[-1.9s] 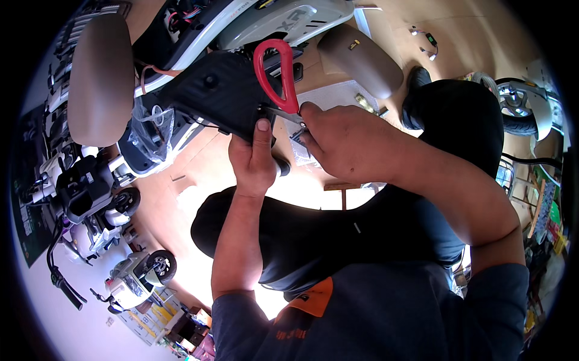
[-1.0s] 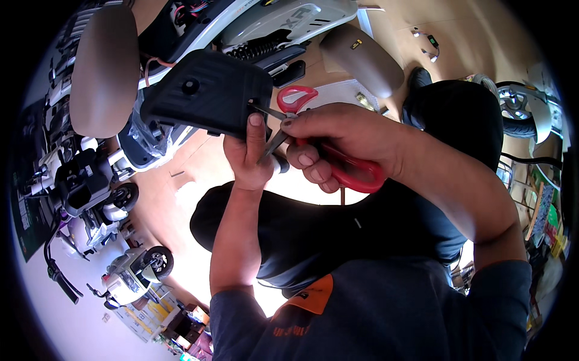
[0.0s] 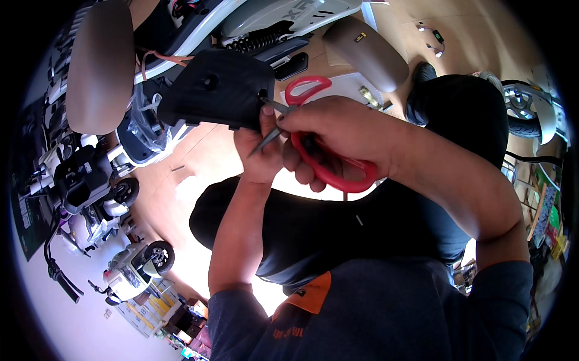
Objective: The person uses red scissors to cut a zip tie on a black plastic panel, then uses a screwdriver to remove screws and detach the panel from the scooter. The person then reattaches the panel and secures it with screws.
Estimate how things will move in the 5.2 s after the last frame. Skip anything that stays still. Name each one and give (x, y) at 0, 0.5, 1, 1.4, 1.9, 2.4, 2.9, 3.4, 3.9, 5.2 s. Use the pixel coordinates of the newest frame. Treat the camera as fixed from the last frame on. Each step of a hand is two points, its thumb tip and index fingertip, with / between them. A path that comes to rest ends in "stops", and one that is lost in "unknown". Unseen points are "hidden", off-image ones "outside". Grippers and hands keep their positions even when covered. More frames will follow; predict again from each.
red-handled scissors: (308, 131) (310, 128) (301, 120) (279, 94) (301, 109) (311, 139) (300, 98) (295, 93) (302, 108) (295, 95)
black plastic panel: (219, 89) (228, 86) (232, 89) (229, 86) (249, 81) (212, 90) (227, 79) (237, 73) (242, 79) (227, 79)
left hand: (268, 112)/(277, 111) (259, 105)/(271, 98) (272, 117)/(279, 120) (262, 112)/(268, 113) (273, 120)/(273, 127) (256, 119)/(261, 100) (262, 115)/(262, 102) (271, 112)/(272, 111) (273, 119)/(276, 116) (270, 112)/(275, 107)
right hand: (283, 122)/(284, 151) (281, 104)/(281, 131) (289, 136)/(299, 151) (313, 132)/(319, 115) (305, 147)/(321, 142) (284, 123)/(295, 167) (326, 137)/(331, 123) (330, 135)/(328, 115) (311, 148)/(321, 136) (313, 135)/(328, 125)

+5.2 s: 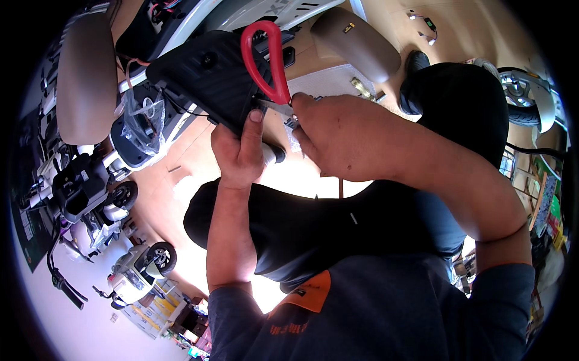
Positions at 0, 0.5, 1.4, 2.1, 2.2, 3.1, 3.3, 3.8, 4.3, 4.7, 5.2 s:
red-handled scissors: (279, 90) (304, 132) (340, 137) (358, 147) stops
black plastic panel: (208, 79) (212, 78) (278, 71) (304, 98) (297, 87) (288, 60) (291, 59) (282, 58) stops
left hand: (253, 109)/(260, 104) (249, 103)/(252, 95) (278, 119)/(280, 111) (284, 117)/(285, 117) (262, 99)/(266, 104) (268, 70)/(288, 77) (268, 69)/(288, 76) (267, 67)/(273, 79) (273, 72)/(281, 84) (272, 69)/(279, 81) (271, 71)/(275, 80)
right hand: (299, 131)/(314, 119) (268, 99)/(286, 137) (369, 142)/(366, 139) (304, 77)/(302, 73) (301, 65)/(305, 60) (293, 47)/(306, 47) (294, 46)/(306, 44) (287, 44)/(300, 40) (303, 45)/(303, 52) (301, 46)/(301, 52) (299, 47)/(301, 55)

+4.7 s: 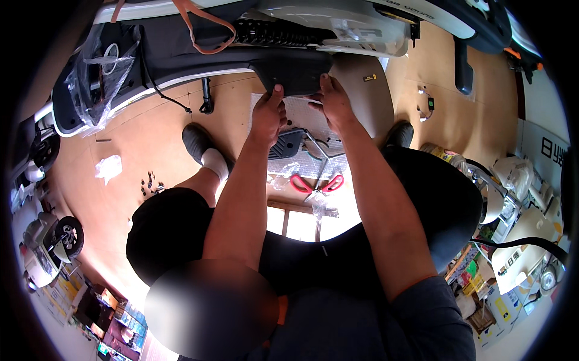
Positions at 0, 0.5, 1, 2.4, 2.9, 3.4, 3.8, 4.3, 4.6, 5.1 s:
yellow-handled screwdriver: (337, 126) (337, 126) (337, 126) (337, 126) (337, 126) (337, 126) (341, 131) (340, 133) (376, 90) (395, 72)
left hand: (280, 84)/(278, 100) (276, 84)/(275, 97) (274, 84)/(270, 99) (276, 85)/(274, 99) (274, 83)/(272, 99) (261, 117)/(264, 113) (273, 129)/(279, 118) (300, 121)/(302, 126) (298, 109)/(303, 111) (278, 96)/(285, 95)
right hand: (322, 75)/(313, 78) (320, 76)/(311, 80) (320, 76)/(311, 81) (321, 77)/(313, 80) (323, 76)/(315, 80) (335, 138)/(333, 134) (339, 138)/(345, 127) (340, 137)/(341, 120) (380, 101)/(382, 80) (429, 93)/(438, 77)

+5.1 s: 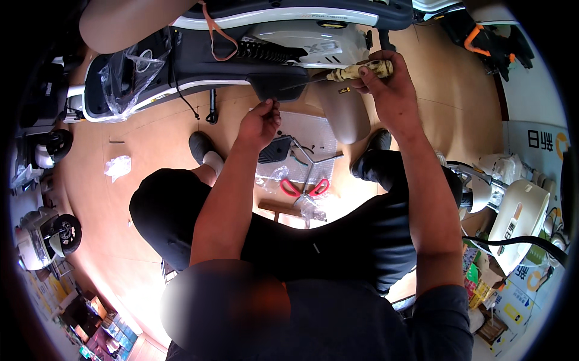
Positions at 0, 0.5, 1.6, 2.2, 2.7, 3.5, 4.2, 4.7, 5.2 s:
yellow-handled screwdriver: (353, 72) (350, 73) (331, 69) (330, 69) (328, 72) (321, 72) (300, 53) (295, 53) (300, 51)
left hand: (268, 100)/(274, 100) (269, 94)/(275, 92) (290, 90)/(292, 85) (296, 93)/(294, 85) (297, 95)/(294, 87) (295, 96)/(295, 89) (295, 111)/(297, 113) (304, 112)/(300, 113) (309, 217)/(307, 201)
right hand: (362, 68)/(370, 58) (357, 68)/(365, 59) (329, 69)/(343, 58) (329, 70)/(340, 58) (326, 75)/(337, 62) (321, 76)/(329, 60) (295, 57)/(301, 39) (288, 54)/(284, 35) (294, 54)/(299, 36)

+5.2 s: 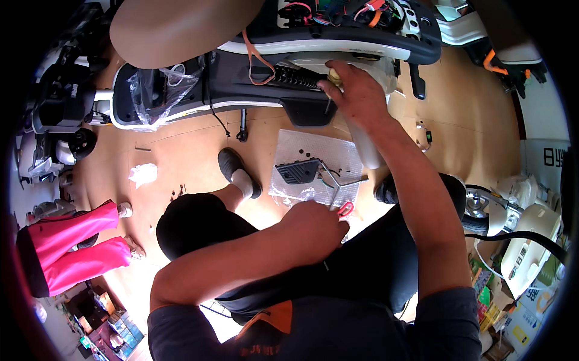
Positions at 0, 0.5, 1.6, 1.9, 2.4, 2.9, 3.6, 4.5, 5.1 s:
yellow-handled screwdriver: (333, 80) (332, 88) (334, 92) (335, 92) stops
left hand: (336, 242)/(335, 227) (332, 242)/(329, 230) (333, 242)/(329, 229) (333, 240)/(330, 227) (333, 225)/(331, 211) (334, 211)/(328, 201) (302, 128)/(306, 132) (300, 123)/(305, 127) (301, 124)/(305, 127)
right hand: (328, 84)/(332, 66) (327, 88)/(326, 73) (327, 85)/(336, 74) (327, 86)/(336, 74) (330, 86)/(338, 79) (333, 92)/(340, 79) (338, 98)/(343, 80) (333, 90)/(341, 76) (332, 91)/(342, 80)

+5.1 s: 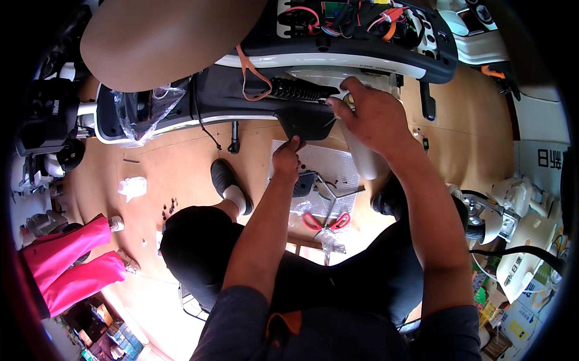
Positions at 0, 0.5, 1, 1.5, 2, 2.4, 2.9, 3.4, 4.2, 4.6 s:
yellow-handled screwdriver: (343, 106) (341, 110) (337, 112) (338, 113) (343, 107) (339, 103) (341, 119) (352, 118) (366, 116) (373, 118)
left hand: (297, 136)/(301, 138) (297, 136)/(301, 139) (296, 136)/(300, 139) (297, 136)/(303, 140) (298, 134)/(305, 138) (284, 137)/(283, 137) (270, 153)/(276, 154) (283, 154)/(284, 147) (254, 136)/(258, 130) (253, 142)/(259, 140)
right hand: (336, 107)/(347, 96) (333, 108)/(343, 93) (337, 112)/(342, 98) (336, 113)/(340, 98) (344, 107)/(352, 96) (345, 94)/(351, 82) (349, 106)/(354, 96) (363, 110)/(363, 101) (397, 101)/(391, 98) (398, 104)/(397, 100)

